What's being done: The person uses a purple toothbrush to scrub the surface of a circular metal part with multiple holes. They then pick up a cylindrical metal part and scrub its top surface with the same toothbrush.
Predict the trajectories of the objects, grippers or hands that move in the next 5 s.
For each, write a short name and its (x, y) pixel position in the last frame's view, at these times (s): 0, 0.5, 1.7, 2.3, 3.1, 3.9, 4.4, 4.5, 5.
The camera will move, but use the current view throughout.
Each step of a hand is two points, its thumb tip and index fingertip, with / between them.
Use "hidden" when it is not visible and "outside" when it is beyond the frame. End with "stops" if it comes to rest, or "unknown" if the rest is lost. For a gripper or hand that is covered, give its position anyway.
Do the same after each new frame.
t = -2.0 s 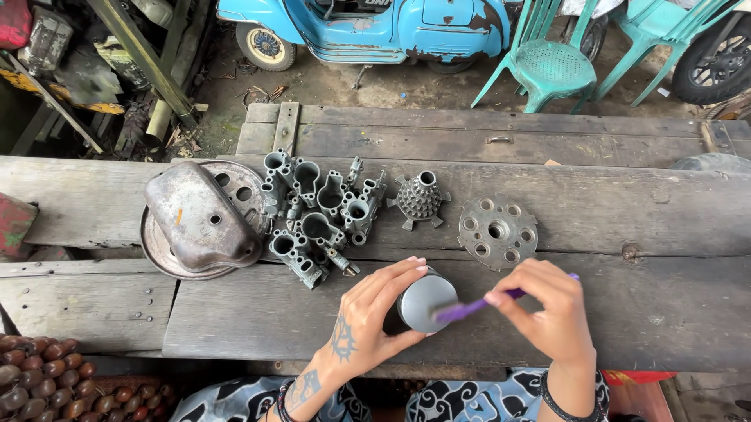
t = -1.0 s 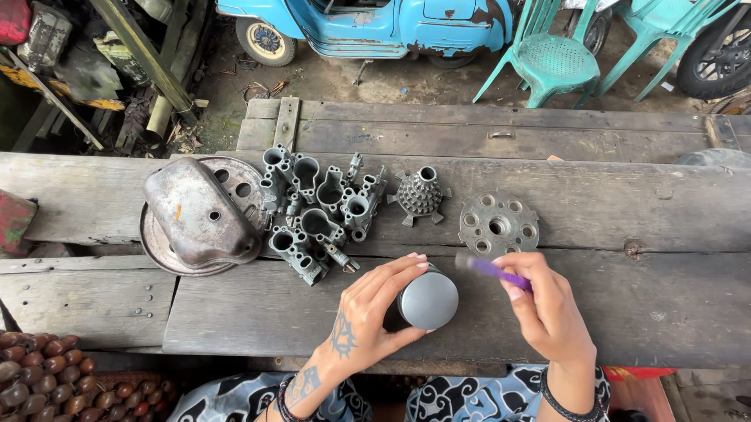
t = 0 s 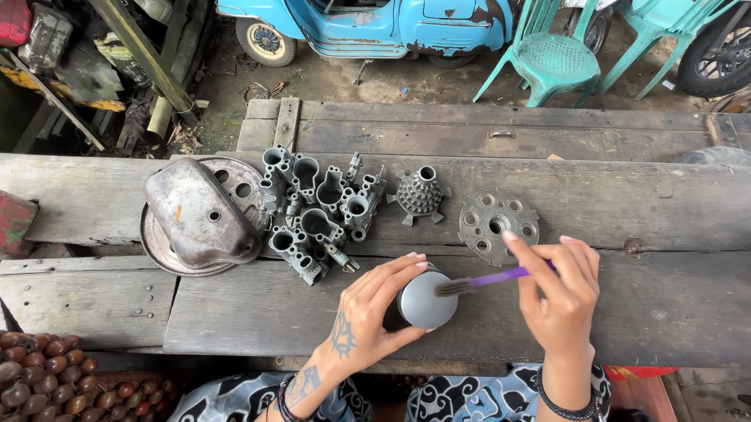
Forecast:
purple toothbrush: (499, 277) (543, 285) (530, 261) (519, 264) (517, 294) (527, 300) (524, 299) (512, 290) (518, 286)
right hand: (539, 252)/(512, 239) (555, 262)/(521, 234) (547, 278)/(541, 250) (538, 282)/(528, 260) (558, 282)/(559, 298) (567, 278)/(556, 285) (555, 283)/(555, 286) (547, 280)/(552, 287) (553, 276)/(558, 289)

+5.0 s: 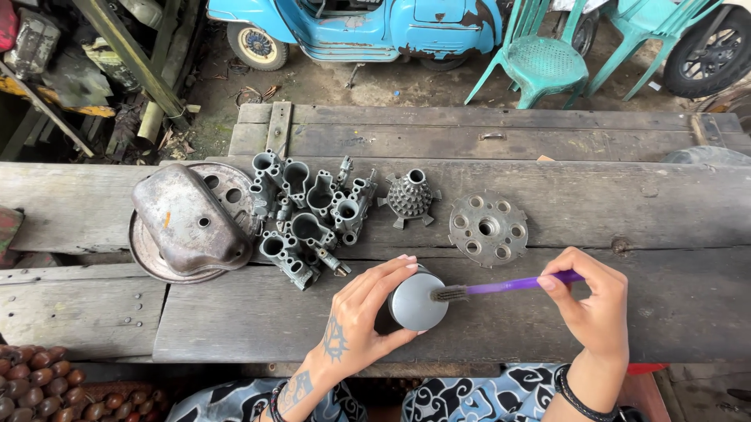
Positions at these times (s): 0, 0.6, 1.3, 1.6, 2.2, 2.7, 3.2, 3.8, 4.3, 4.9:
purple toothbrush: (508, 286) (525, 301) (498, 283) (519, 294) (503, 287) (484, 284) (483, 286) (548, 308) (503, 287) (545, 307)
right hand: (542, 275)/(547, 288) (560, 282)/(555, 293) (533, 269)/(541, 287) (559, 273)/(559, 294) (542, 269)/(547, 293) (522, 274)/(533, 291) (522, 277)/(534, 295) (585, 295)/(567, 307) (545, 279)/(552, 299) (570, 293)/(557, 307)

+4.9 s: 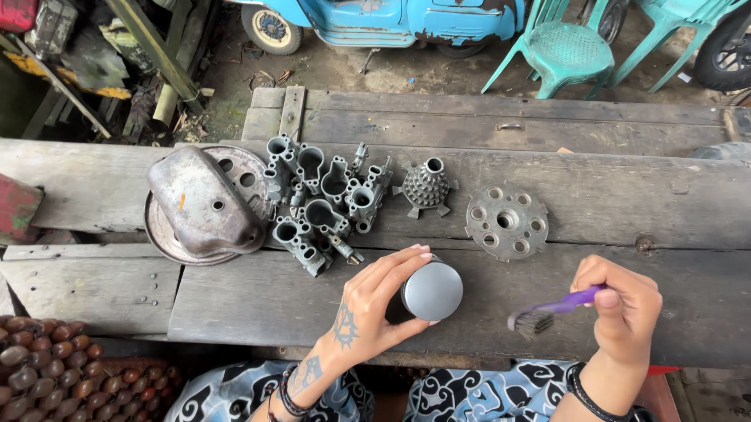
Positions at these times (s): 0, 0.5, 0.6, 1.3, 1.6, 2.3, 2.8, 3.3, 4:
purple toothbrush: (563, 305) (504, 292) (504, 291) (514, 272) (501, 297) (519, 271) (515, 279) (513, 290) (546, 277)
right hand: (593, 292)/(575, 305) (529, 286)/(540, 276) (527, 285)/(539, 273) (534, 275)/(547, 267) (524, 290)/(536, 278) (535, 282)/(547, 272) (535, 279)/(549, 269) (531, 285)/(547, 276) (566, 275)/(579, 263)

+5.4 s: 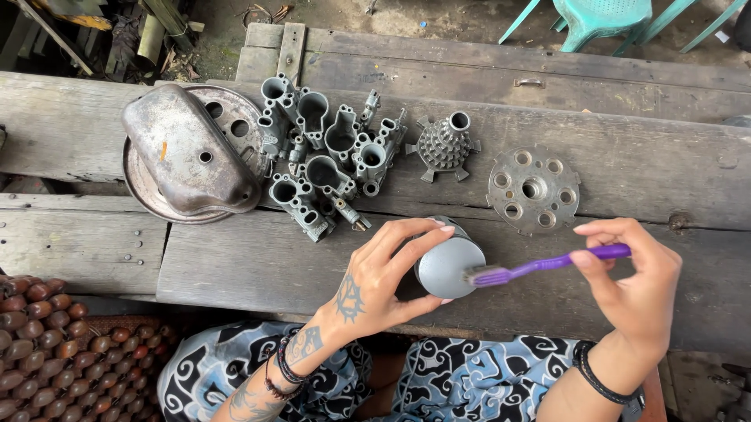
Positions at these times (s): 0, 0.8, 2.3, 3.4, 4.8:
purple toothbrush: (549, 264) (556, 261) (519, 279) (599, 213) (566, 180)
right hand: (576, 251)/(580, 236) (589, 247)/(592, 231) (557, 285)/(548, 273) (617, 248)/(607, 237) (601, 219)/(629, 217)

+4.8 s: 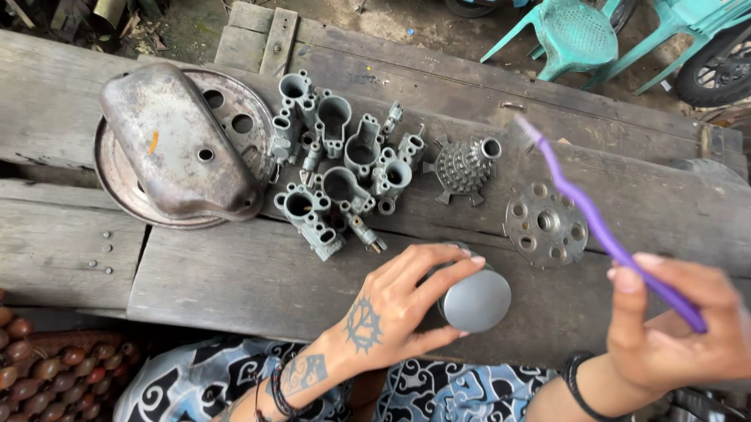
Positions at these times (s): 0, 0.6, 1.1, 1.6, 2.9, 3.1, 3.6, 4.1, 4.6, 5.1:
purple toothbrush: (595, 223) (591, 257) (596, 284) (656, 179) (631, 304) (626, 326) (543, 303) (551, 304) (545, 320) (552, 317)
cylindrical metal piston: (473, 298) (471, 273) (473, 282) (460, 292) (463, 285) (465, 292) (466, 290) stops
left hand: (472, 324)/(478, 263) (459, 300)/(473, 252) (469, 303)/(473, 258) (454, 318)/(462, 260) (460, 312)/(463, 249) (464, 318)/(464, 255) (467, 316)/(464, 253) (461, 308)/(456, 246) stops
right hand: (630, 267)/(655, 266) (641, 313)/(626, 325) (720, 356)/(651, 354) outside unknown

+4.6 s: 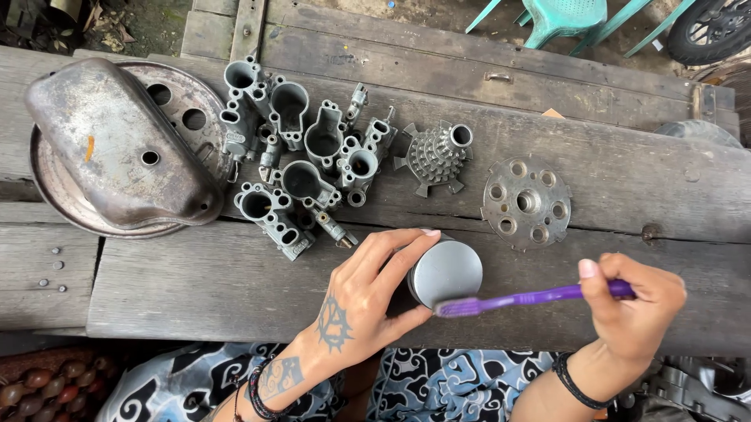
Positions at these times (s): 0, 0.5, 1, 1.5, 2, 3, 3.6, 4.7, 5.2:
purple toothbrush: (534, 298) (541, 294) (558, 277) (552, 273) (528, 292) (547, 269) (543, 270) (526, 286) (549, 264)
cylindrical metal piston: (445, 273) (446, 271) (453, 282) (450, 284) stops
left hand: (439, 294)/(435, 238) (439, 294)/(434, 236) (444, 299)/(445, 246) (442, 300)/(446, 249) (442, 302)/(447, 251) (439, 302)/(445, 249) (440, 303)/(445, 249) (446, 310)/(447, 253) (445, 308)/(448, 250)
right hand: (595, 259)/(599, 289) (602, 254)/(606, 289) (611, 252)/(613, 290) (603, 256)/(606, 299) (584, 257)/(604, 299) (596, 252)/(601, 294) (598, 247)/(600, 285) (581, 248)/(587, 276) (602, 243)/(602, 275)

